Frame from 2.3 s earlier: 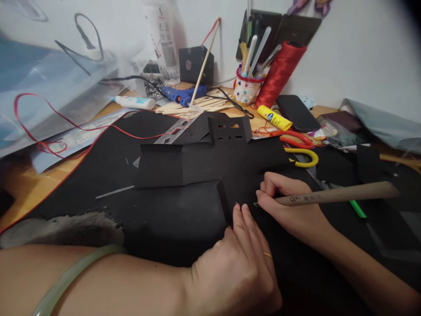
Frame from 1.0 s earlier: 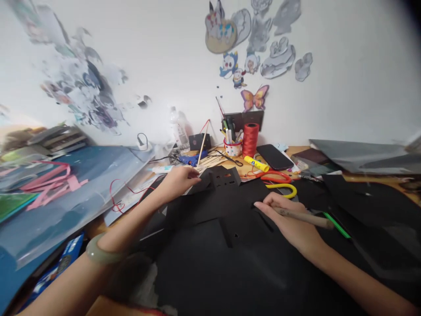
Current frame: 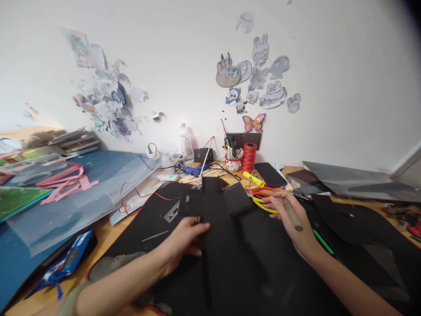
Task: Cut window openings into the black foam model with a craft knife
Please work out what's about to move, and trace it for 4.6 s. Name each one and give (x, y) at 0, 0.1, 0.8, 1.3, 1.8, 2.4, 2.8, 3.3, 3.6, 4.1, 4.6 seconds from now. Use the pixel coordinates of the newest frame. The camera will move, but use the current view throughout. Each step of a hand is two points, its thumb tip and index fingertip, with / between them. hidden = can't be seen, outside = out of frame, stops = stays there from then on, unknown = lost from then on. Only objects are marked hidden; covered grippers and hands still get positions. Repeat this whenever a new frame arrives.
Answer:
craft knife with gray-brown handle: (291, 212) (291, 212) (281, 214) (265, 207) (267, 209) (264, 205) stops
black foam model cutout: (220, 233) (216, 243) stops
left hand: (213, 222)/(212, 226) (217, 260)/(204, 282) (228, 227)/(238, 229) (230, 218)/(238, 226) (227, 219)/(239, 225) (219, 219)/(239, 228) (219, 221)/(238, 229) stops
right hand: (272, 195)/(271, 197) (272, 195)/(270, 197) (249, 214)/(257, 219) (242, 210)/(254, 218) (243, 215)/(252, 215) (240, 215)/(251, 215) (240, 218)/(249, 215) stops

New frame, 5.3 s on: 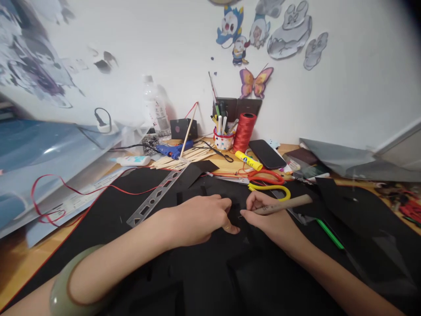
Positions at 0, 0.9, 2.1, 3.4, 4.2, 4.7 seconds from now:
craft knife with gray-brown handle: (279, 206) (279, 211) (284, 219) (286, 220) (287, 220) (298, 202)
left hand: (210, 222)/(242, 233) (214, 220)/(242, 234) (216, 223)/(240, 232) (212, 220)/(240, 233) (214, 219)/(239, 233) (237, 219)/(237, 205)
right hand: (242, 211)/(251, 214) (243, 213)/(255, 218) (246, 218)/(257, 222) (250, 225)/(261, 226) (250, 225)/(260, 227) (260, 202)/(278, 209)

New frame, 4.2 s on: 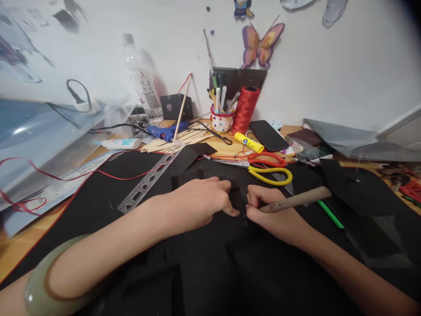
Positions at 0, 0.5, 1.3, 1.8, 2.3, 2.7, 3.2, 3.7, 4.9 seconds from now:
craft knife with gray-brown handle: (291, 202) (305, 183) outside (271, 183) (271, 188) (272, 189) (276, 193) (276, 193) (275, 188)
black foam model cutout: (201, 241) (200, 235) (263, 248) (254, 239) stops
left hand: (212, 203)/(239, 216) (237, 203)/(237, 188) (226, 206)/(224, 192) (224, 203)/(230, 199) stops
right hand: (250, 208)/(261, 210) (263, 185)/(282, 192) (324, 148)/(354, 162) (239, 193)/(249, 196) (237, 194)/(247, 198) stops

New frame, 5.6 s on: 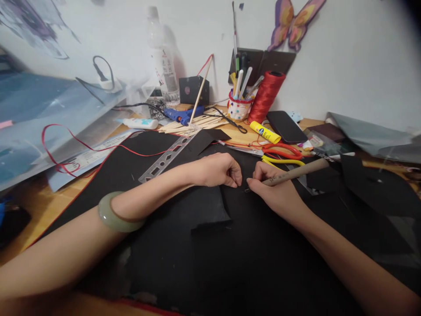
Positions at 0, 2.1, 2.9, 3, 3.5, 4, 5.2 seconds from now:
craft knife with gray-brown handle: (289, 175) (321, 175) (388, 113) (374, 117) (284, 171) (292, 142) (278, 166)
black foam model cutout: (261, 222) (272, 235) (267, 233) (265, 233) (259, 234) (258, 230) (258, 234)
left hand: (233, 185)/(239, 185) (231, 190)/(246, 190) (236, 211)/(240, 199) (235, 212)/(240, 199) (229, 216)/(236, 202) (227, 216)/(236, 201) (231, 196)/(237, 197)
right hand: (248, 180)/(261, 185) (275, 158)/(281, 171) (283, 120)/(267, 143) (277, 124)/(265, 149) (242, 179)/(255, 180) (251, 144)/(253, 165) (245, 178)/(255, 178)

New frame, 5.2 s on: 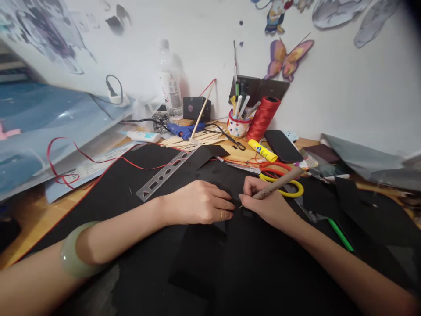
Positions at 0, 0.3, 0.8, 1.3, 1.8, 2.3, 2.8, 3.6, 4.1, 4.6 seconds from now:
craft knife with gray-brown handle: (273, 187) (271, 186) (266, 189) (268, 190) (271, 187) (275, 186) (276, 188) (262, 179) (270, 188) (276, 195)
black foam model cutout: (253, 259) (253, 255) (250, 254) (251, 255) (250, 254) (249, 252) (248, 252) (259, 255) (278, 255) (277, 246)
left hand: (227, 217)/(233, 216) (227, 215)/(233, 216) (227, 216)/(233, 216) (228, 216)/(233, 215) (227, 215)/(233, 215) (227, 215)/(234, 214) (226, 215)/(234, 216) (232, 222)/(230, 221) (240, 234)/(241, 224) (235, 231)/(237, 224)

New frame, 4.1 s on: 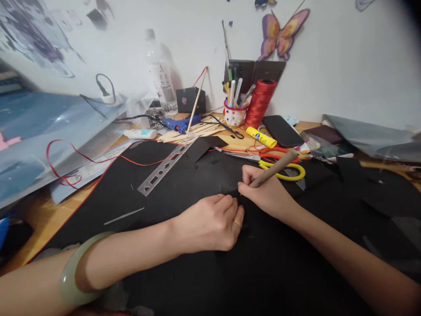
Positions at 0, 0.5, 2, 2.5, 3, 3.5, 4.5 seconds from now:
craft knife with gray-brown handle: (270, 172) (276, 178) (260, 164) (265, 170) (274, 178) (279, 180) (268, 174)
black foam model cutout: (280, 235) (279, 227) (288, 221) (288, 211) (289, 204) (289, 210) (294, 198)
left hand: (242, 218)/(242, 209) (236, 216)/(239, 210) (235, 211)/(233, 206) (247, 225)/(250, 209) (245, 224)/(248, 210) (239, 224)/(248, 209) (245, 178)/(247, 175)

